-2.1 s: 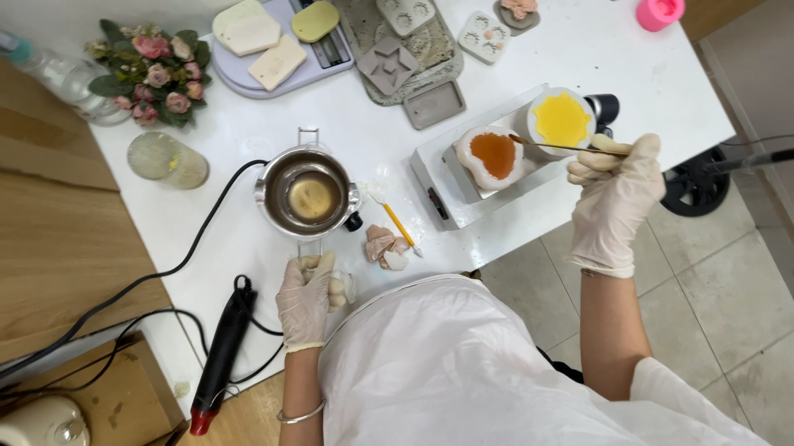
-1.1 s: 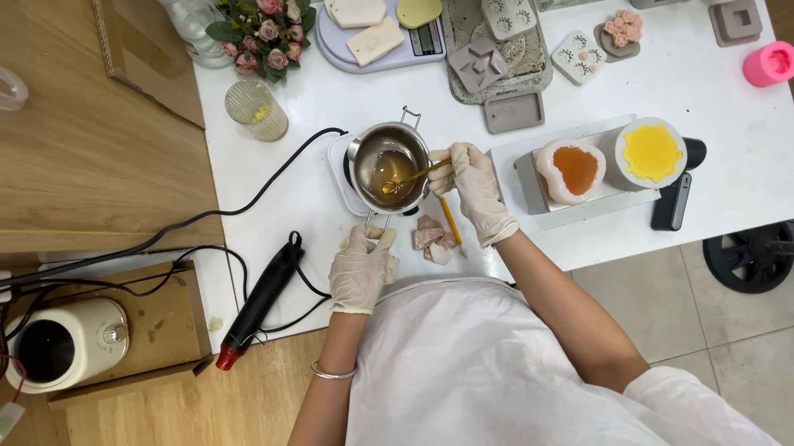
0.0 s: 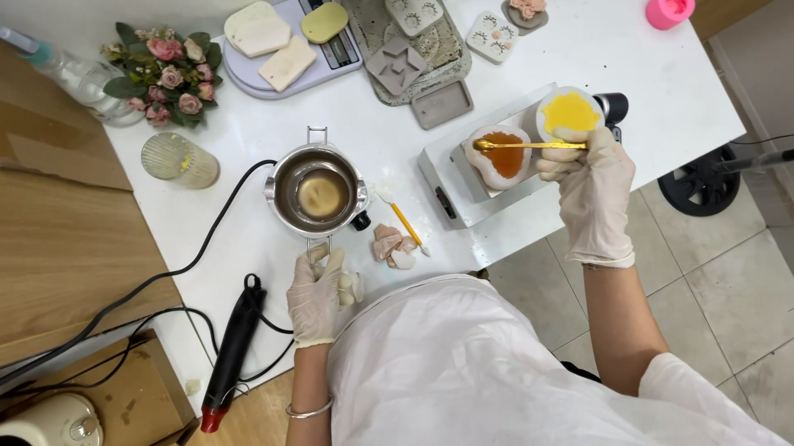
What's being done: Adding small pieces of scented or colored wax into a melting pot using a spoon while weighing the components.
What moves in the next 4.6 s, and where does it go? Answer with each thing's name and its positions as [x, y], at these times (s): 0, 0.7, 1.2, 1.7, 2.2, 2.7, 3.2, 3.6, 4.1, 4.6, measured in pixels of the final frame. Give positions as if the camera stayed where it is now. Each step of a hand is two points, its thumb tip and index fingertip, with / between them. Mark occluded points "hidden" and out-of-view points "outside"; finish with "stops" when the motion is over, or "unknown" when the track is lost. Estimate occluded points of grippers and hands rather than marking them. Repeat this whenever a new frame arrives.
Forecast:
long gold spoon: [531, 145] [558, 142] [500, 148] [357, 185] [365, 180] [423, 151] [548, 141] [558, 141] [562, 137] [358, 181]
right hand: [596, 131]/[567, 133] [633, 128]/[601, 137] [588, 120]/[542, 131] [386, 148]/[372, 165] [403, 142]/[384, 161] [483, 116]/[449, 134] [616, 130]/[584, 131] [633, 126]/[596, 134] [656, 122]/[600, 131] [385, 151]/[368, 165]

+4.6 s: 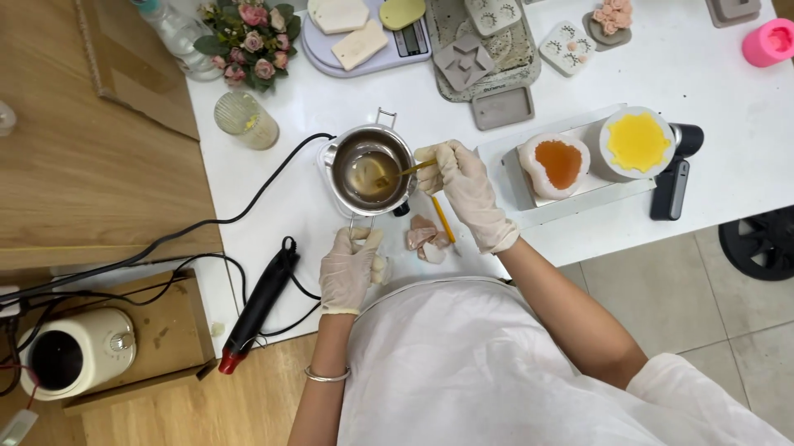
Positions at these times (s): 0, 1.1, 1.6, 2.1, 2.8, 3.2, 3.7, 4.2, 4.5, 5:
long gold spoon: [412, 170] [474, 144] [614, 157] [620, 162] [447, 163] [414, 173] [419, 173] [488, 141] [580, 144] [611, 162]
right hand: [444, 144]/[424, 156] [539, 117]/[504, 129] [690, 155]/[654, 153] [717, 149]/[662, 159] [505, 139]/[476, 149] [449, 143]/[430, 157] [463, 145]/[439, 161] [555, 119]/[522, 128] [655, 138]/[619, 137] [686, 161]/[654, 162]

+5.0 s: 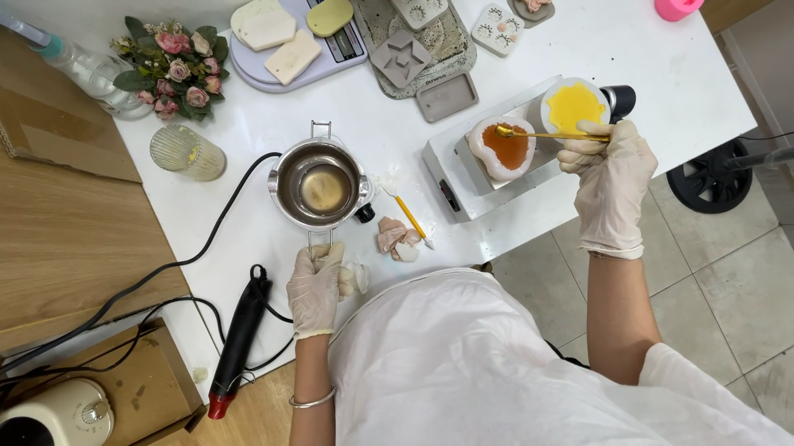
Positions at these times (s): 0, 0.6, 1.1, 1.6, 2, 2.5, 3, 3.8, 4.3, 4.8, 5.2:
long gold spoon: [553, 135] [560, 132] [444, 148] [366, 173] [364, 173] [405, 141] [549, 125] [560, 128] [554, 126] [358, 174] [351, 183]
right hand: [622, 124]/[594, 129] [646, 111]/[603, 127] [515, 118]/[479, 130] [390, 139]/[378, 156] [403, 134]/[383, 153] [461, 102]/[431, 121] [618, 110]/[586, 113] [640, 106]/[601, 121] [650, 105]/[595, 117] [385, 142]/[370, 157] [384, 145]/[367, 163]

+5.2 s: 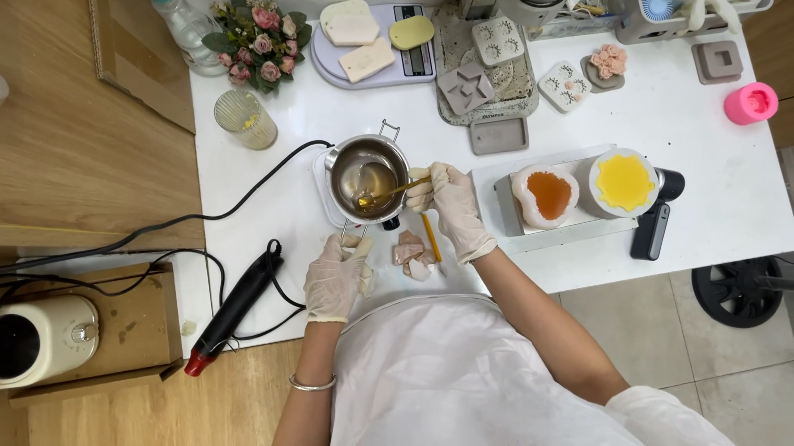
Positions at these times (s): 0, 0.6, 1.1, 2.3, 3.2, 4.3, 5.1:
long gold spoon: [397, 190] [451, 166] [581, 185] [500, 178] [408, 187] [578, 189] [632, 211]
right hand: [438, 163]/[417, 175] [514, 145]/[483, 155] [653, 185]/[619, 182] [573, 167]/[542, 173] [448, 160]/[429, 174] [651, 190]/[614, 185] [702, 208]/[660, 210]

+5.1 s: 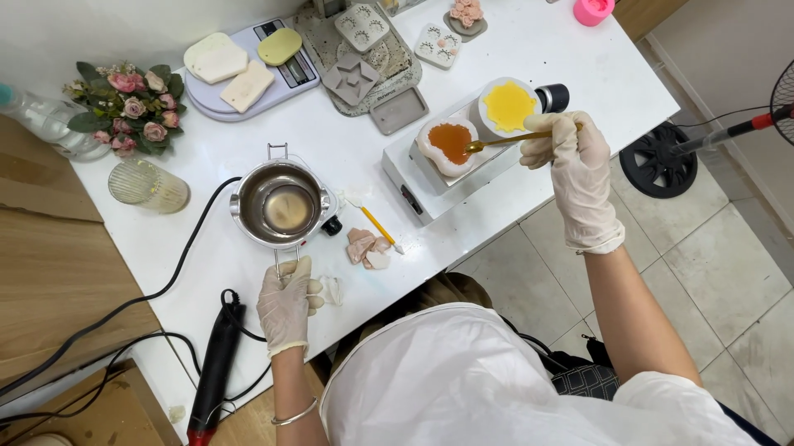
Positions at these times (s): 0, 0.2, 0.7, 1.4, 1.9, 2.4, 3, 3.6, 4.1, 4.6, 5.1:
long gold spoon: [515, 139] [516, 137] [324, 182] [316, 196] [378, 147] [494, 125] [495, 130] [484, 150] [465, 149] [312, 189] [324, 190]
right hand: [566, 112]/[538, 127] [552, 120]/[531, 127] [356, 156]/[337, 165] [349, 162]/[332, 179] [419, 126]/[400, 131] [547, 118]/[523, 117] [550, 112]/[525, 119] [521, 179]/[510, 158] [508, 160]/[493, 140] [329, 162]/[319, 177] [348, 154]/[337, 171]

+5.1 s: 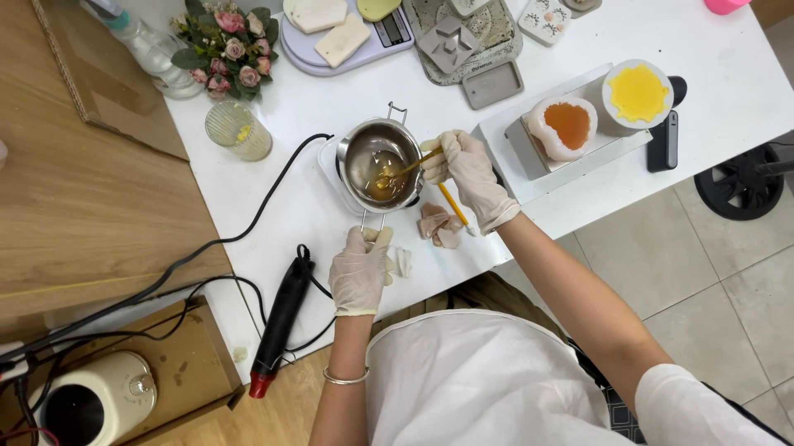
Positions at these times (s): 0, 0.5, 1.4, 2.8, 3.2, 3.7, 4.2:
long gold spoon: [413, 165] [429, 158] [633, 130] [659, 136] [658, 141] [582, 120] [424, 168]
right hand: [446, 131]/[430, 147] [482, 129]/[454, 142] [709, 130]/[676, 123] [737, 106]/[693, 128] [727, 105]/[689, 129] [682, 108]/[632, 116] [461, 143]/[443, 155]

